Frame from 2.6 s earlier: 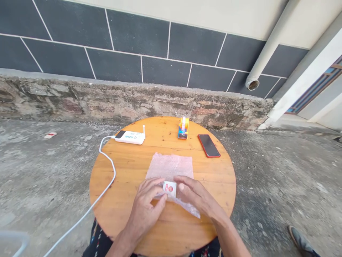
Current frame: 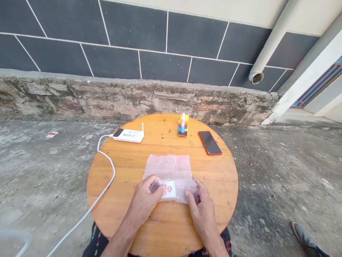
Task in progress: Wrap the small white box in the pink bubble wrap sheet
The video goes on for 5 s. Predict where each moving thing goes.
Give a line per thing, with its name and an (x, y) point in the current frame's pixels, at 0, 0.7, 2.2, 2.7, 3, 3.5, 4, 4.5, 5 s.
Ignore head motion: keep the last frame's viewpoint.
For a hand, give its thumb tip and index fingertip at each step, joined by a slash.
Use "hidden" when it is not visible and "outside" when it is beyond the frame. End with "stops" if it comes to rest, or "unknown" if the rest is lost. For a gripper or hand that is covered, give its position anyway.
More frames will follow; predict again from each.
pink bubble wrap sheet: (169, 177) (169, 175) (167, 177) (168, 177) (169, 177) (169, 176) (173, 174) (174, 173) (175, 171)
left hand: (165, 186)/(162, 191) (163, 186)/(165, 181) (150, 191)/(149, 197) (152, 196)/(150, 195) (155, 194)/(154, 194) (160, 186)/(157, 193) (160, 185)/(161, 189) (163, 188)/(164, 188) (165, 192)/(169, 190)
right hand: (190, 191)/(193, 178) (173, 197)/(163, 192) (172, 197)/(162, 191) (172, 196)/(162, 191) (171, 197)/(162, 191) (171, 197)/(162, 192) (170, 197)/(161, 191) (172, 196)/(164, 190) (172, 195)/(166, 197)

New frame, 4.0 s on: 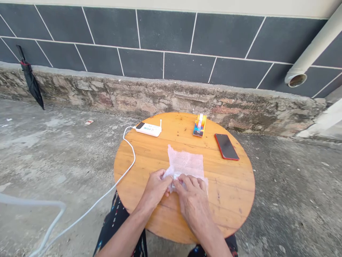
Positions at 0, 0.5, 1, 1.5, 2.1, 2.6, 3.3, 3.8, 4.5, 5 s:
left hand: (173, 177)/(173, 180) (175, 179)/(176, 180) (177, 183)/(180, 183) (174, 190)/(186, 189) (175, 190)/(187, 192) (174, 189)/(185, 191) (173, 189)/(185, 193) (175, 189)/(185, 194) (175, 191)/(182, 197) (177, 192)/(186, 197)
right hand: (180, 189)/(173, 182) (183, 188)/(176, 181) (183, 187)/(177, 188) (189, 190)/(183, 186) (214, 196)/(214, 193) (196, 185)/(195, 190) (192, 184)/(197, 191) (188, 177)/(193, 185) (191, 175)/(193, 183) (193, 177)/(195, 184)

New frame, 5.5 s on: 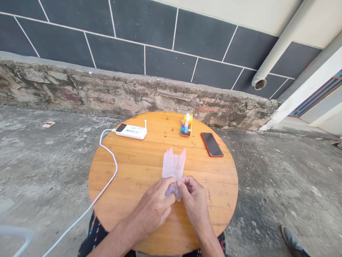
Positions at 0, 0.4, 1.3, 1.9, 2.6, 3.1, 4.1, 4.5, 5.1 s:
left hand: (164, 201)/(177, 200) (163, 200)/(179, 194) (168, 203)/(176, 187) (168, 198)/(176, 200) (169, 191)/(174, 183) (168, 191)/(175, 182) (168, 200)/(178, 184) (166, 205)/(179, 193) (171, 200)/(179, 193)
right hand: (178, 181)/(178, 187) (176, 187)/(172, 187) (181, 190)/(174, 175) (180, 196)/(174, 179) (179, 196)/(172, 189) (180, 195)/(170, 192) (179, 196)/(171, 191) (182, 195)/(175, 172) (179, 197)/(174, 175)

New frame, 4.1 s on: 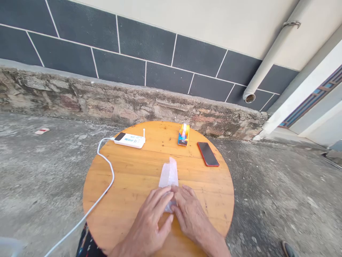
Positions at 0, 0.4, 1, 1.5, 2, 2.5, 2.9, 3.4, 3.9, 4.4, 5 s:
small white box with red logo: (170, 202) (169, 201) (169, 198) (169, 201) (170, 204) (170, 202) (169, 214) (168, 212) (168, 207) (168, 205) (168, 190)
pink bubble wrap sheet: (169, 180) (168, 181) (168, 179) (167, 180) (169, 181) (170, 182) (168, 193) (168, 196) (168, 195) (168, 194) (169, 188)
left hand: (165, 211)/(175, 193) (163, 216)/(177, 203) (168, 210)/(176, 203) (167, 206)/(176, 201) (165, 208)/(178, 204) (157, 208)/(177, 199) (155, 224)/(180, 212) (158, 217)/(180, 205) (161, 214)/(177, 205) (166, 205)/(171, 204) (165, 192)/(167, 179)
right hand: (177, 206)/(168, 201) (179, 206)/(173, 181) (176, 207)/(171, 184) (177, 211)/(172, 187) (178, 213)/(171, 192) (181, 208)/(171, 192) (179, 222)/(172, 200) (174, 217)/(168, 203) (169, 211)/(168, 205) (170, 220)/(170, 195) (167, 198)/(167, 189)

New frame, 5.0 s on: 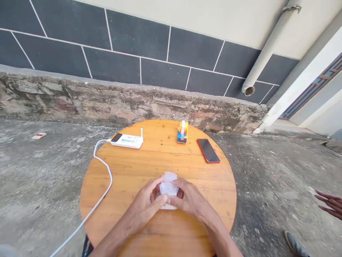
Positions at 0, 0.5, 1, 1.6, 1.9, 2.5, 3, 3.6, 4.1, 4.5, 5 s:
small white box with red logo: (168, 191) (170, 205) (170, 210) (170, 208) (170, 205) (168, 195) (169, 194) (168, 205) stops
pink bubble wrap sheet: (169, 188) (168, 196) (168, 199) (169, 199) (168, 197) (167, 192) (169, 192) (168, 203) stops
left hand: (165, 193)/(166, 179) (164, 216)/(172, 199) (155, 191)/(159, 199) (162, 192)/(159, 201) (161, 192)/(158, 198) (153, 191)/(158, 184) (164, 200)/(169, 183) (162, 213)/(167, 198) (161, 214)/(166, 199) stops
right hand: (167, 200)/(167, 190) (172, 216)/(168, 198) (174, 216)/(169, 202) (176, 221)/(170, 207) (174, 219)/(169, 203) (167, 195)/(169, 194) (170, 192)/(174, 193) (177, 205)/(174, 194) (179, 183)/(175, 184) (171, 190)/(172, 194) (168, 190)/(170, 184)

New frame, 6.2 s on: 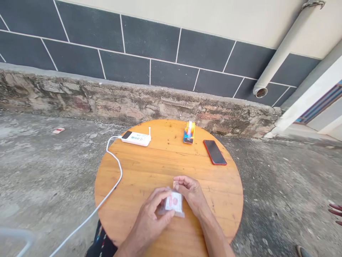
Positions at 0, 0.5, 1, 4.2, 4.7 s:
left hand: (168, 210)/(175, 196) (167, 211)/(174, 196) (169, 209)/(175, 193) (155, 215)/(160, 207) (168, 208)/(171, 185)
right hand: (174, 185)/(174, 181) (176, 187)/(175, 187) (178, 193)/(172, 196) unknown

